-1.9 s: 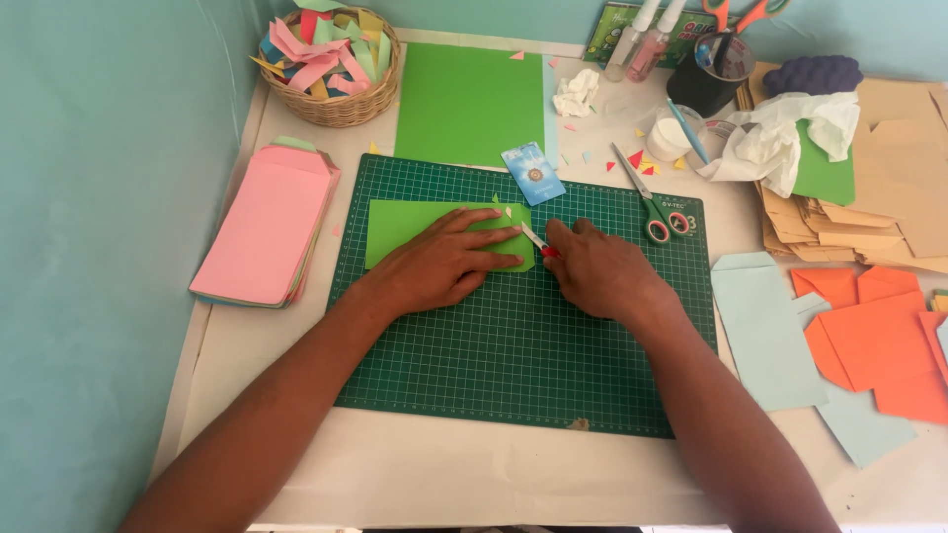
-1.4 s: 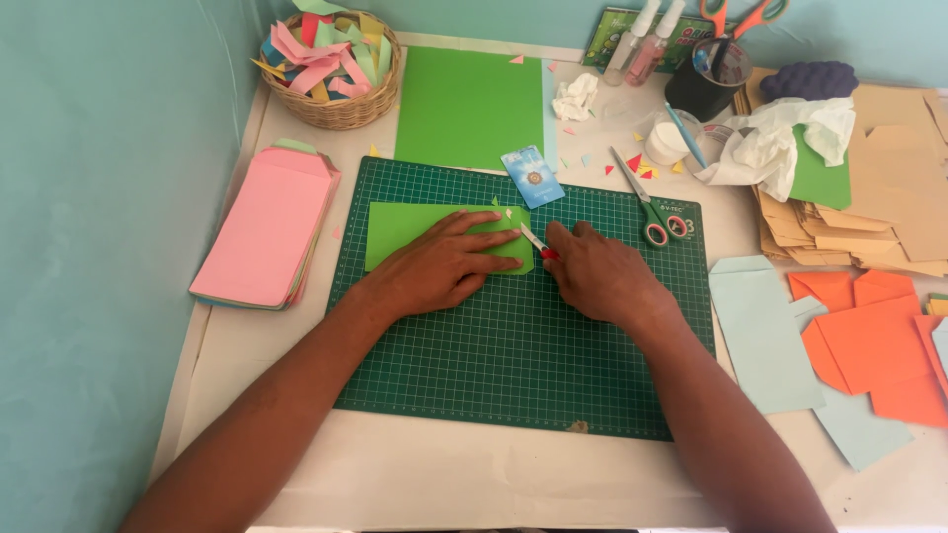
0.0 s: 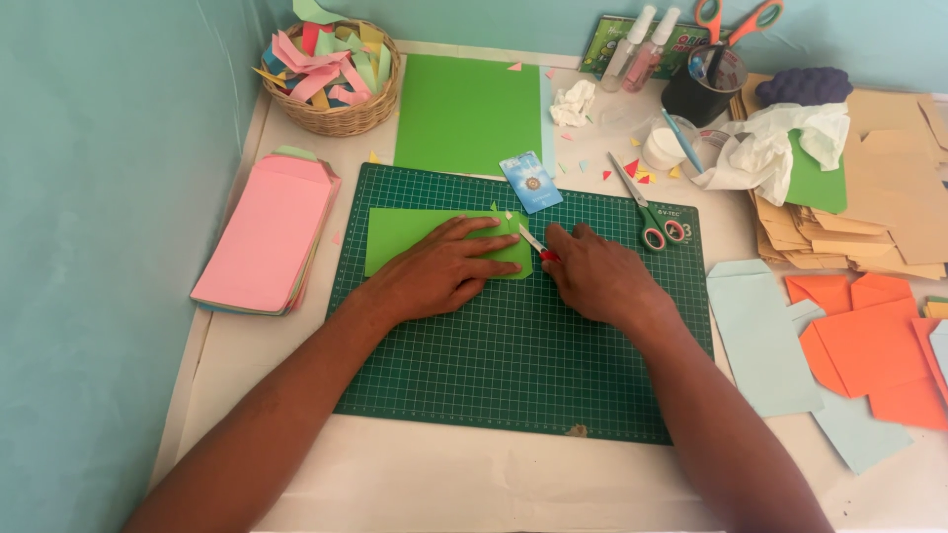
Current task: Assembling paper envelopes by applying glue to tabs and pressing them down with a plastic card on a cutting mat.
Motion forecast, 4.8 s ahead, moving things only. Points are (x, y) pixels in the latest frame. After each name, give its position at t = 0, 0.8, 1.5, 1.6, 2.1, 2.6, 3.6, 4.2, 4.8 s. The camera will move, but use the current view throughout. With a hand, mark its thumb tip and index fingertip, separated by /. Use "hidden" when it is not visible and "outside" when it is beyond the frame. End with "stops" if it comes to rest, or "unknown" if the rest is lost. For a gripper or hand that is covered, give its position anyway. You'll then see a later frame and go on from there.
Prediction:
red utility knife: (548, 256) (548, 251) (548, 244) (551, 241) (611, 230) (611, 216) stops
small green paper offcut: (517, 219) (512, 216) (510, 211) (511, 217) (514, 248) hidden hidden hidden hidden
left hand: (485, 275)/(518, 271) (485, 273)/(517, 268) (483, 274)/(515, 269) (485, 273)/(515, 271) (488, 273)/(511, 268) (472, 233)/(500, 214) (340, 73)/(348, 53) (493, 266)/(495, 238) (488, 276)/(502, 254)
right hand: (555, 269)/(556, 262) (553, 264)/(554, 259) (548, 254)/(553, 250) (550, 251)/(556, 249) (598, 217)/(610, 215) (552, 237)/(527, 239) (548, 242)/(527, 247) (583, 214)/(559, 222) (528, 205)/(555, 168)

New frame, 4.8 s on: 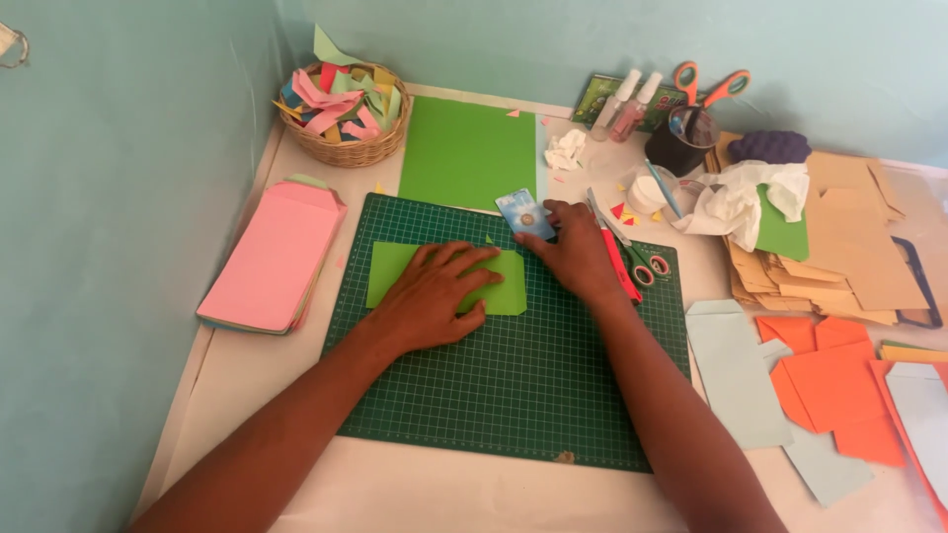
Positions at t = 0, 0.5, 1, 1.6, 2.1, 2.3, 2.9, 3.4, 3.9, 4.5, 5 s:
blue plastic card: (524, 216) (529, 262) (534, 281) (549, 248) (532, 284) (532, 266) (542, 284) (539, 296) (544, 291) (533, 276) (529, 243)
right hand: (520, 239)/(546, 207) (526, 269)/(536, 277) (531, 284)/(530, 297) (548, 252)/(558, 230) (531, 293)/(534, 276) (531, 274)/(529, 256) (538, 287)/(531, 271) (528, 304)/(518, 287) (532, 295)/(529, 285) (525, 281)/(524, 269) (526, 243)/(527, 231)

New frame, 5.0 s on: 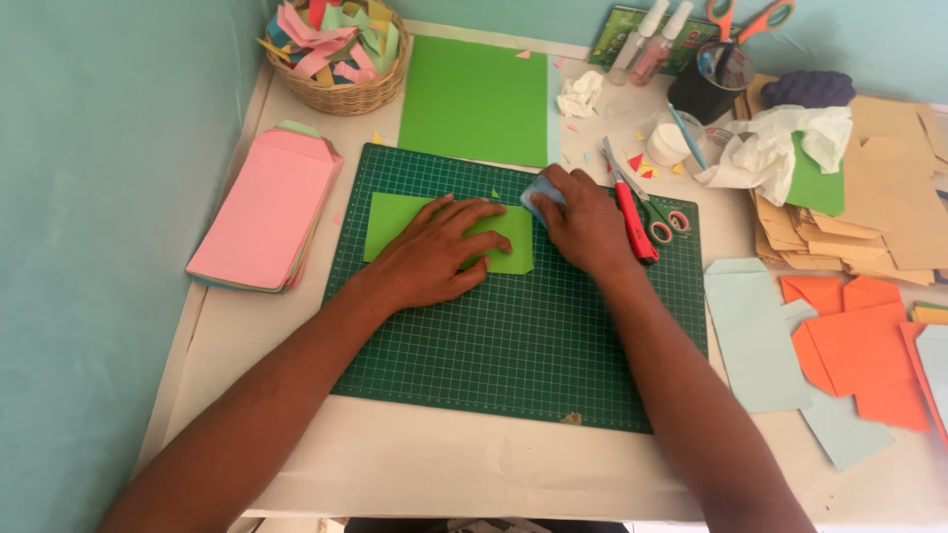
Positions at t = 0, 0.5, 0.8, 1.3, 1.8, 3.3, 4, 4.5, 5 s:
blue plastic card: (541, 198) (560, 253) (556, 257) (544, 224) (540, 201) (549, 243) (546, 208) (561, 259) (559, 263)
right hand: (537, 198)/(538, 186) (541, 258)/(543, 249) (534, 269)/(539, 254) (536, 231)/(539, 214) (535, 203)/(545, 192) (536, 245)/(546, 235) (539, 198)/(561, 197) (541, 262)/(553, 251) (537, 268)/(546, 253)

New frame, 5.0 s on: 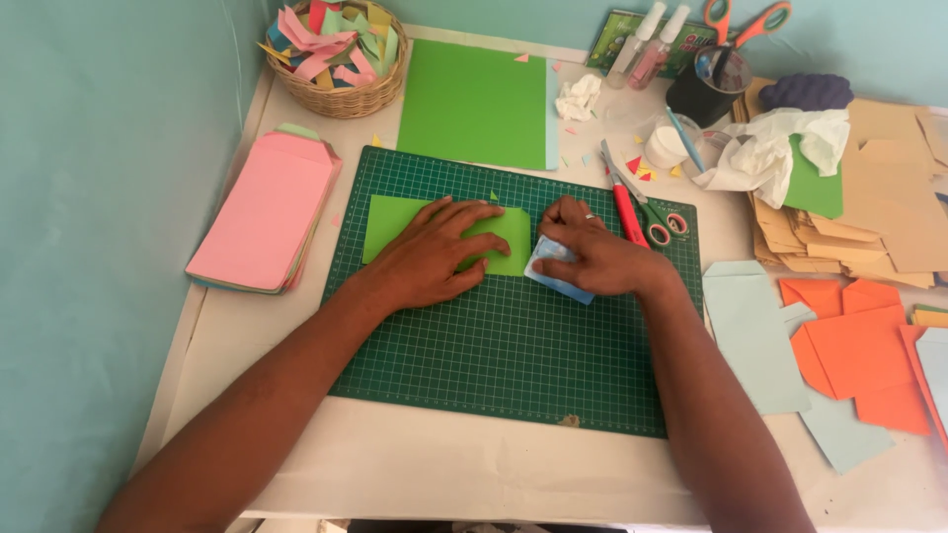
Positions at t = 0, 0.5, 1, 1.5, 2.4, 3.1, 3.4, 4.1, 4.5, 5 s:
blue plastic card: (555, 265) (544, 251) (538, 218) (556, 171) (557, 184) stops
light blue glue brush: (686, 139) (686, 139) (686, 139) (686, 139) (697, 134) (723, 150) (712, 154) (710, 158) (710, 158) (744, 148)
right hand: (534, 270)/(543, 255) (529, 251)/(537, 243) (527, 215)/(541, 203) (561, 182)/(569, 144) (704, 145)/(705, 134) (711, 139)/(717, 133) (705, 142)/(705, 140) (699, 150)/(699, 144) (699, 149)/(698, 143) (744, 136)/(727, 138)

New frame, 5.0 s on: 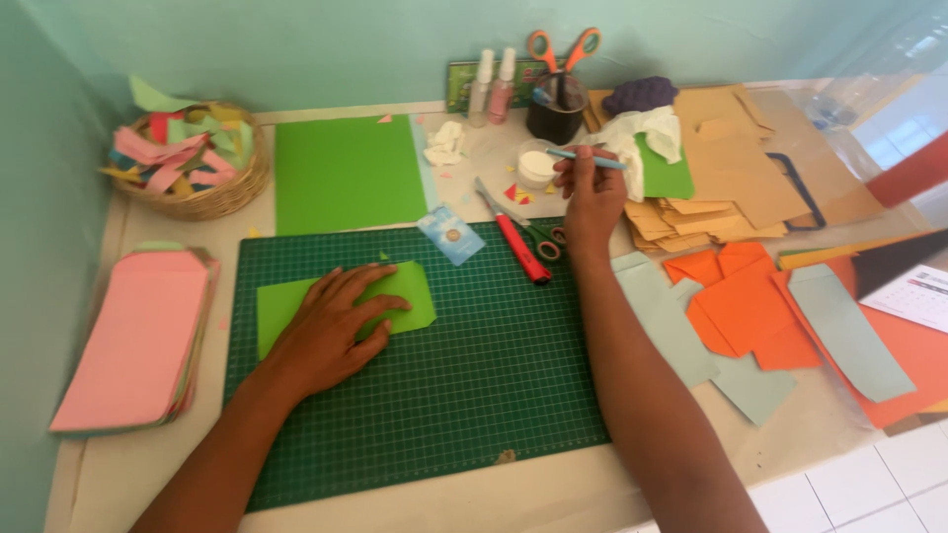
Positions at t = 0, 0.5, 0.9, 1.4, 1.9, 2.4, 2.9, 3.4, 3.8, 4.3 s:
light blue glue brush: (588, 158) (459, 237) (457, 243) (450, 247) stops
right hand: (587, 147)/(575, 151) (441, 248)/(441, 242) (439, 257)/(434, 251) (434, 261)/(430, 257) stops

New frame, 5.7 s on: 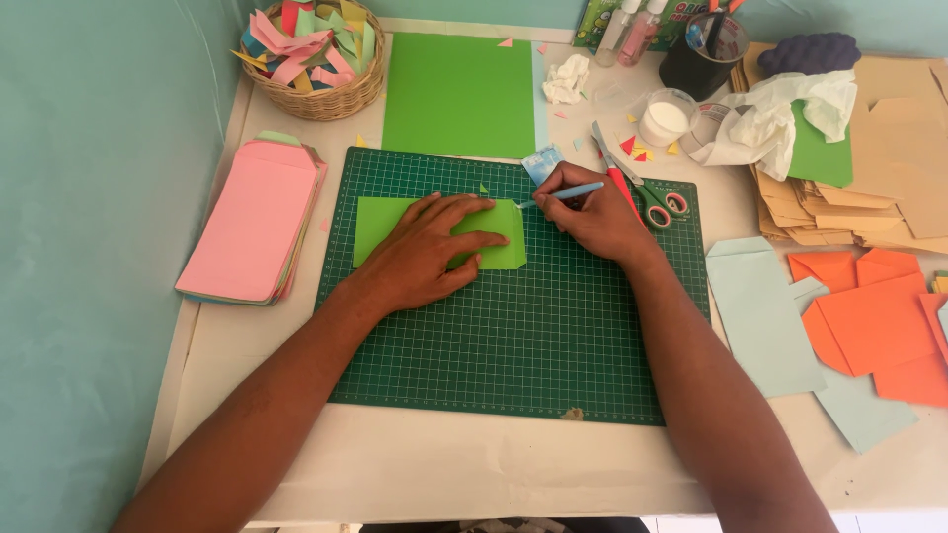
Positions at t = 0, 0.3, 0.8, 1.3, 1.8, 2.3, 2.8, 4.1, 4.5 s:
light blue glue brush: (564, 194) (568, 194) (565, 195) (562, 200) (566, 198) (561, 198) (560, 203) (555, 209) (553, 211)
left hand: (477, 257)/(503, 244) (477, 258)/(503, 245) (476, 257)/(502, 243) (476, 258)/(502, 244) (477, 259)/(502, 242) (475, 241)/(490, 227) stops
right hand: (542, 203)/(539, 199) (542, 206)/(539, 203) (541, 208)/(536, 202) (537, 210)/(532, 206) (540, 205)/(534, 200) (533, 207)/(531, 194) (533, 208)/(530, 202) (529, 214)/(524, 211) (527, 217)/(523, 216)

